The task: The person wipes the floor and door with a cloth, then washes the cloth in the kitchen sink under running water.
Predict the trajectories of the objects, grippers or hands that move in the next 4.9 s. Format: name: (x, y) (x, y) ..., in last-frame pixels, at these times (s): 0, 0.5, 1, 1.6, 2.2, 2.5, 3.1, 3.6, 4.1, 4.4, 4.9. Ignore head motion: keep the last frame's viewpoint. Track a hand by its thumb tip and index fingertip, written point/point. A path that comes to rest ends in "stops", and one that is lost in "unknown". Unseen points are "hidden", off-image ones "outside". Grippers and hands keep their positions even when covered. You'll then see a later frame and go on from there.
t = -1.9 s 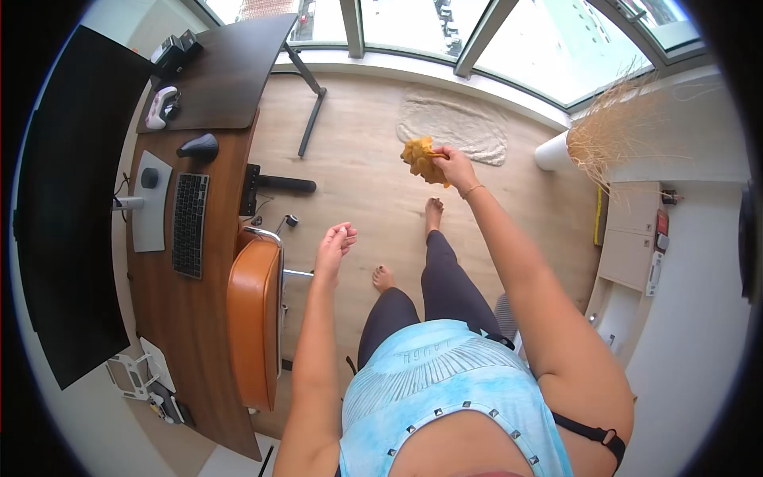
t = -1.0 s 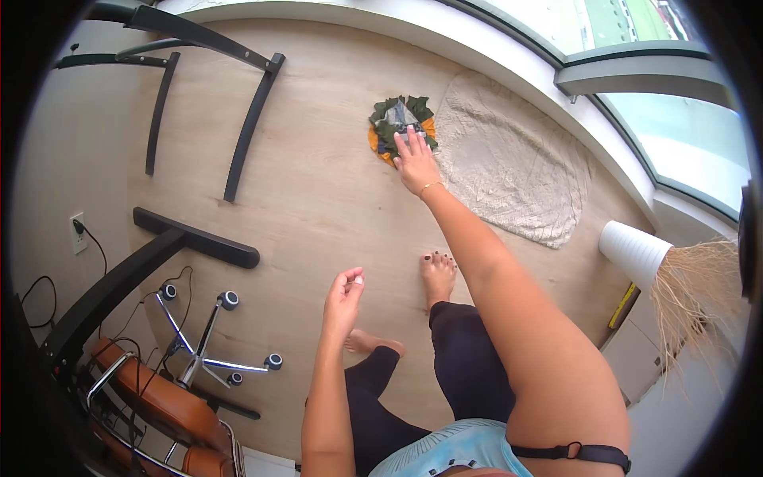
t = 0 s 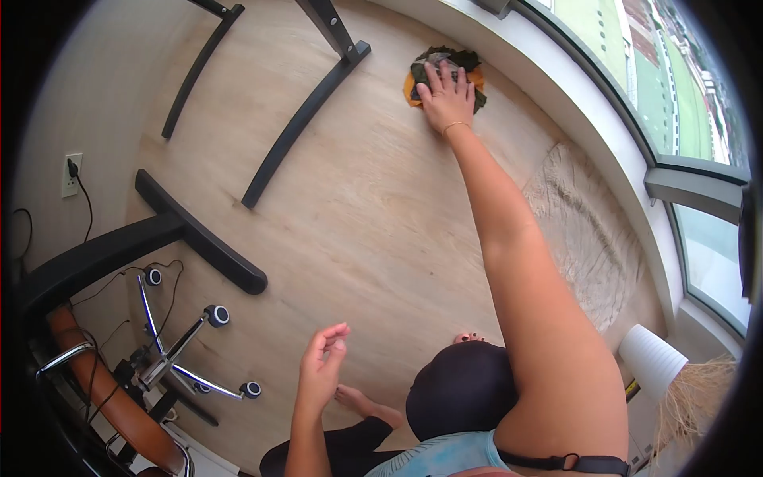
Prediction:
green, grey and orange ragged cloth: (444, 80) (405, 73) (401, 217) (453, 250) (435, 224) (360, 181) (468, 307) (510, 332) (497, 347) (386, 358) (486, 375)
left hand: (340, 342)/(342, 327) (312, 351)/(314, 338) (296, 314)/(302, 300) (297, 302)/(305, 287) (245, 330)/(255, 313) (184, 321)/(193, 296) (459, 316)/(469, 294) (456, 329)/(462, 309) (454, 355)/(458, 329) (487, 352)/(492, 328) (517, 343)/(518, 329)
right hand: (420, 85)/(428, 63) (381, 84)/(387, 62) (402, 242)/(388, 219) (453, 270)/(445, 246) (434, 243)/(427, 217) (341, 199)/(335, 172) (443, 315)/(455, 296) (495, 337)/(510, 322) (474, 345)/(493, 335) (372, 369)/(376, 354) (461, 373)/(482, 366)

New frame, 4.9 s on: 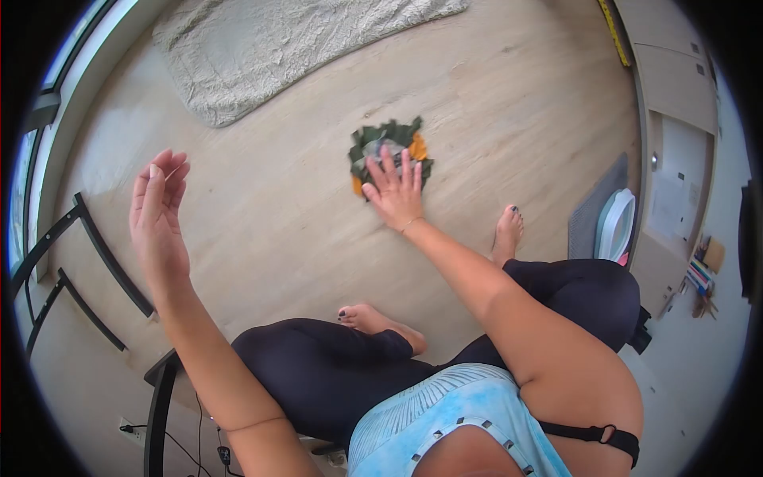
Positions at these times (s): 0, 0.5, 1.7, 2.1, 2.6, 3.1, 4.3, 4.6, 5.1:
green, grey and orange ragged cloth: (390, 157) (344, 107) (581, 61) (574, 139) (555, 119) (605, 63) (590, 88) (539, 64) (337, 146)
left hand: (152, 170)/(165, 152) (253, 125)/(258, 123) (517, 112)/(506, 111) (533, 93)/(523, 91) (530, 93)/(519, 73) (524, 111)/(509, 79) (525, 113)/(516, 82) (394, 263)/(374, 254) (348, 342)/(314, 348)
right hand: (366, 188)/(368, 158) (339, 136)/(322, 110) (570, 53)/(575, 47) (572, 153)/(573, 136) (557, 135)/(554, 117) (600, 53)/(603, 51) (585, 87)/(590, 83) (522, 65)/(526, 50) (316, 173)/(305, 147)

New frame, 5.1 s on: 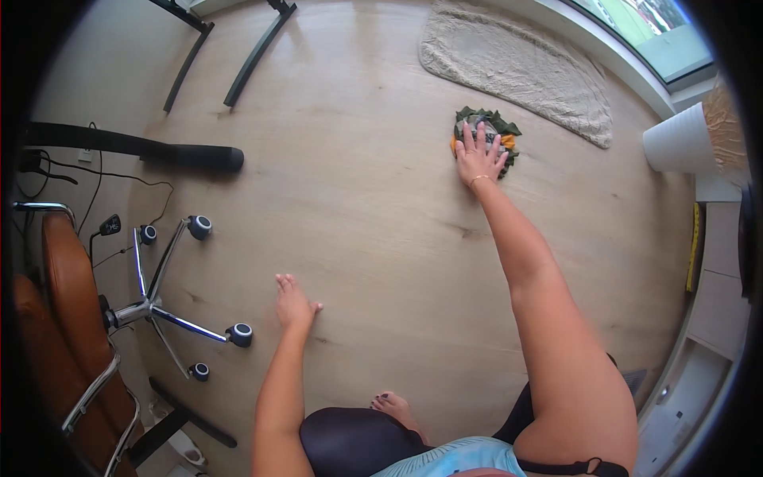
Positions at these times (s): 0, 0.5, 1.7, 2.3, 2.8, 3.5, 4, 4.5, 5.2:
green, grey and orange ragged cloth: (485, 141) (395, 218) (538, 266) (405, 283) (618, 344) (505, 386) (542, 382) (338, 357) (296, 385)
left hand: (318, 305)/(287, 275) (317, 305)/(287, 274) (314, 307)/(287, 274) (317, 309)/(288, 276) (375, 316)/(370, 287) (442, 397)/(435, 374) (413, 436)/(402, 415) (196, 458)/(185, 437) (194, 439)/(186, 423)
right hand: (458, 143)/(466, 124) (385, 241)/(386, 216) (518, 277)/(534, 262) (400, 313)/(392, 289) (609, 350)/(617, 340) (497, 405)/(502, 389) (532, 396)/(540, 381) (332, 383)/(326, 360) (294, 401)/(291, 383)

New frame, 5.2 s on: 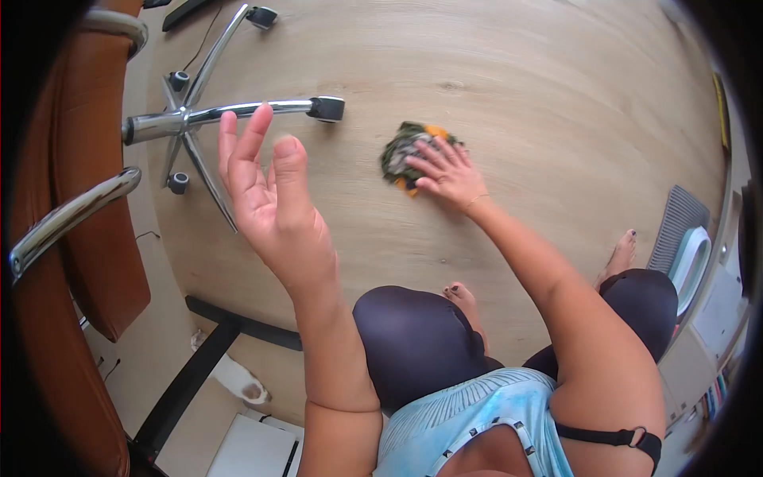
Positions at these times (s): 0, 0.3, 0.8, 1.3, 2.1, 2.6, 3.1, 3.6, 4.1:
green, grey and orange ragged cloth: (418, 156) (561, 145) (541, 138) (650, 241) (634, 271) (489, 212) (376, 288) (526, 290) (390, 311)
left hand: (286, 138)/(267, 110) (422, 62)/(401, 32) (654, 186)/(620, 110) (685, 314)/(679, 270) (530, 406)/(523, 386) (353, 424)/(352, 409) (357, 402)/(358, 386) (310, 418)/(298, 395) (307, 395)/(301, 373)
right hand: (417, 185)/(410, 157) (529, 145)/(547, 133) (532, 157)/(532, 131) (637, 241)/(647, 234) (622, 268)/(634, 260) (456, 233)/(470, 200) (370, 311)/(366, 289) (501, 286)/(524, 271) (385, 327)/(384, 311)

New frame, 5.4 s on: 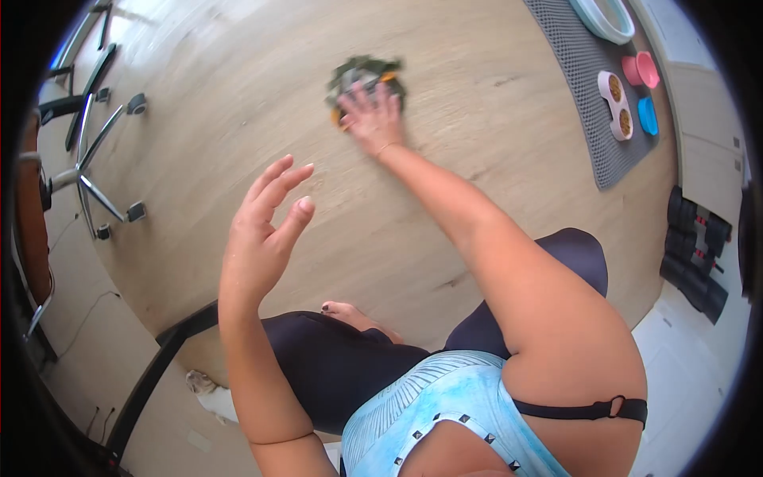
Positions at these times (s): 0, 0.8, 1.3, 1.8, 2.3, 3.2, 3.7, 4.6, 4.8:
green, grey and orange ragged cloth: (366, 91) (560, 166) (529, 93) (526, 57) (323, 178) (304, 248) (290, 357) (397, 269) (397, 269)
left hand: (310, 198)/(306, 169) (495, 137)/(491, 121) (476, 153)/(459, 130) (337, 291)/(314, 280) (267, 417)/(262, 403) (404, 443)/(410, 436) (405, 444)/(410, 438) (431, 442)/(430, 434) (431, 444)/(429, 437)
right hand: (346, 120)/(342, 97) (550, 193)/(546, 173) (510, 112)/(512, 90) (520, 68)/(523, 52) (322, 216)/(310, 187) (309, 269)/(301, 248) (312, 368)/(294, 362) (465, 272)/(461, 252) (440, 285)/(437, 269)

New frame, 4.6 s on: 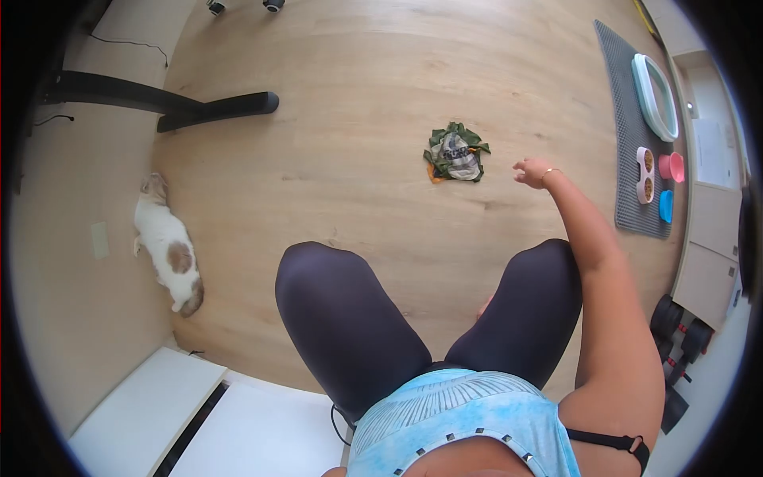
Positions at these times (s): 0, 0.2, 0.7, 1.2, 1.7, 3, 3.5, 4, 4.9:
green, grey and orange ragged cloth: (455, 154) (455, 154) (452, 151) (488, 123) (339, 188) (214, 221) (251, 227) (293, 376) (385, 111)
left hand: (356, 403)/(356, 397) (355, 407)/(353, 400) (354, 416)/(352, 409) (356, 434)/(355, 426) (287, 398)/(295, 397) (219, 221)/(202, 223) (265, 221)/(243, 215) (284, 365)/(287, 379) (289, 359)/(286, 353)
right hand: (514, 178)/(514, 168) (486, 184)/(487, 175) (459, 177)/(448, 159) (468, 124)/(481, 112) (354, 205)/(341, 192) (312, 173)/(311, 155) unknown

